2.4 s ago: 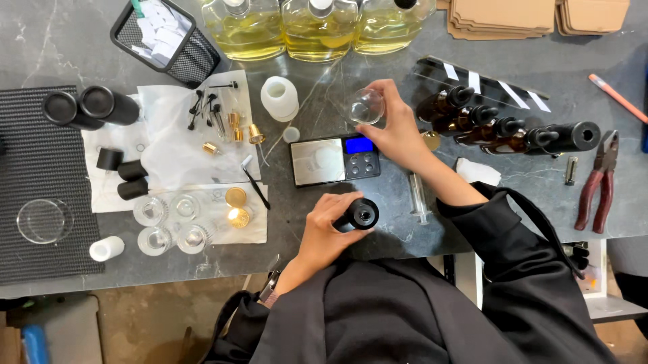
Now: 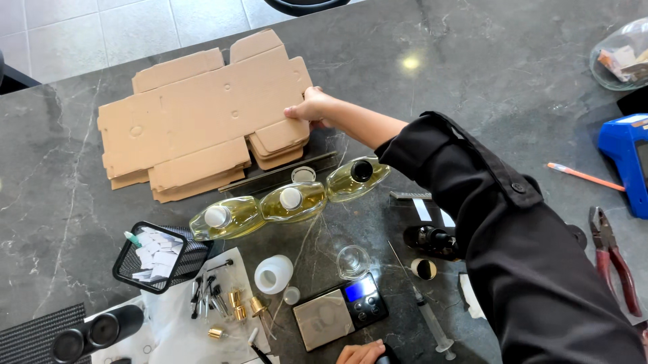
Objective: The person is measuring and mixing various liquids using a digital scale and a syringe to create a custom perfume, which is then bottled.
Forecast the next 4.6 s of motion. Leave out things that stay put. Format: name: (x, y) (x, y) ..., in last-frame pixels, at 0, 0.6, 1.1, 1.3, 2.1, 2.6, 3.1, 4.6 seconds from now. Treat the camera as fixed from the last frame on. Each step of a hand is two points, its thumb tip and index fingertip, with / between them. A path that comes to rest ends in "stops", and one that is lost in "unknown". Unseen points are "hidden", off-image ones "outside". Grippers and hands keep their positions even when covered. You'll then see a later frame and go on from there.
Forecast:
black perfume bottle: hidden (382, 363) outside outside outside outside outside outside
stack of flat cardboard boxes: (202, 116) (218, 183) stops
right hand: (283, 108)/(307, 95) (303, 98)/(321, 78) (384, 280)/(370, 233) outside outside outside outside outside

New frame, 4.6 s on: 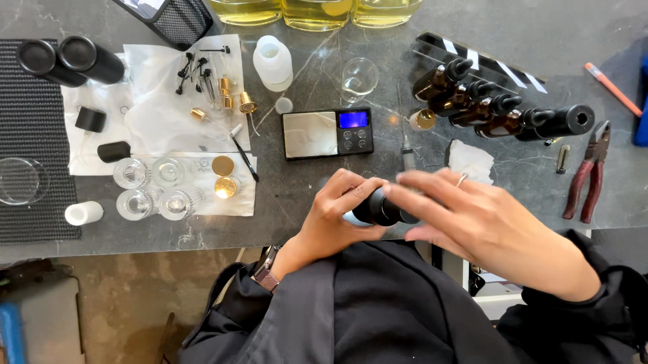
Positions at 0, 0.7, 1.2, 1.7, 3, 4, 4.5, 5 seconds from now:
black perfume bottle: (371, 207) (373, 246) (372, 224) (351, 208) outside outside outside (443, 231)
black cylindrical cap: (401, 207) (396, 243) (394, 217) hidden hidden hidden hidden hidden
black spray pump with dip tube: hidden hidden hidden (372, 185) outside outside outside (456, 205)
left hand: (386, 215)/(383, 182) (396, 260)/(405, 215) (392, 241)/(392, 195) (366, 232)/(359, 167) (611, 61)/outside (565, 40)/(644, 76) (525, 122)/(540, 98) (381, 207)/(394, 179)
right hand: (402, 230)/(408, 191) (391, 248)/(393, 226) (388, 196)/(389, 196) (380, 171)/(388, 172) outside outside (624, 192)/outside (436, 234)/(481, 184)

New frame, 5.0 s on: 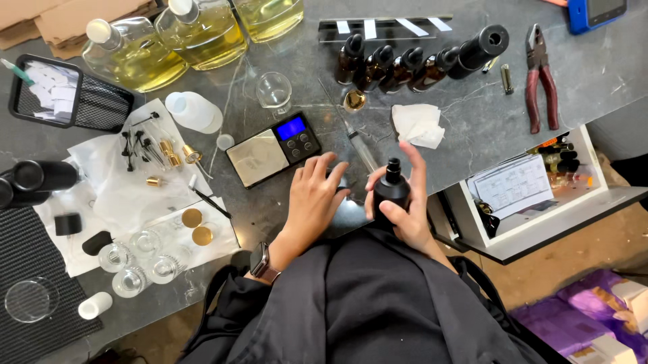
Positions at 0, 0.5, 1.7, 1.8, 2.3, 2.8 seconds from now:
black perfume bottle: (391, 197) (385, 228) (377, 187) (386, 152) outside outside
black cylindrical cap: hidden (370, 204) (394, 165) (409, 121) outside outside
left hand: (347, 193)/(344, 165) (379, 217)/(377, 174) (349, 212)/(383, 138) (354, 172)/(374, 89) outside outside
right hand: (385, 203)/(409, 141) (379, 255)/(381, 184) (366, 218)/(410, 134) (369, 179)/(402, 74) outside outside

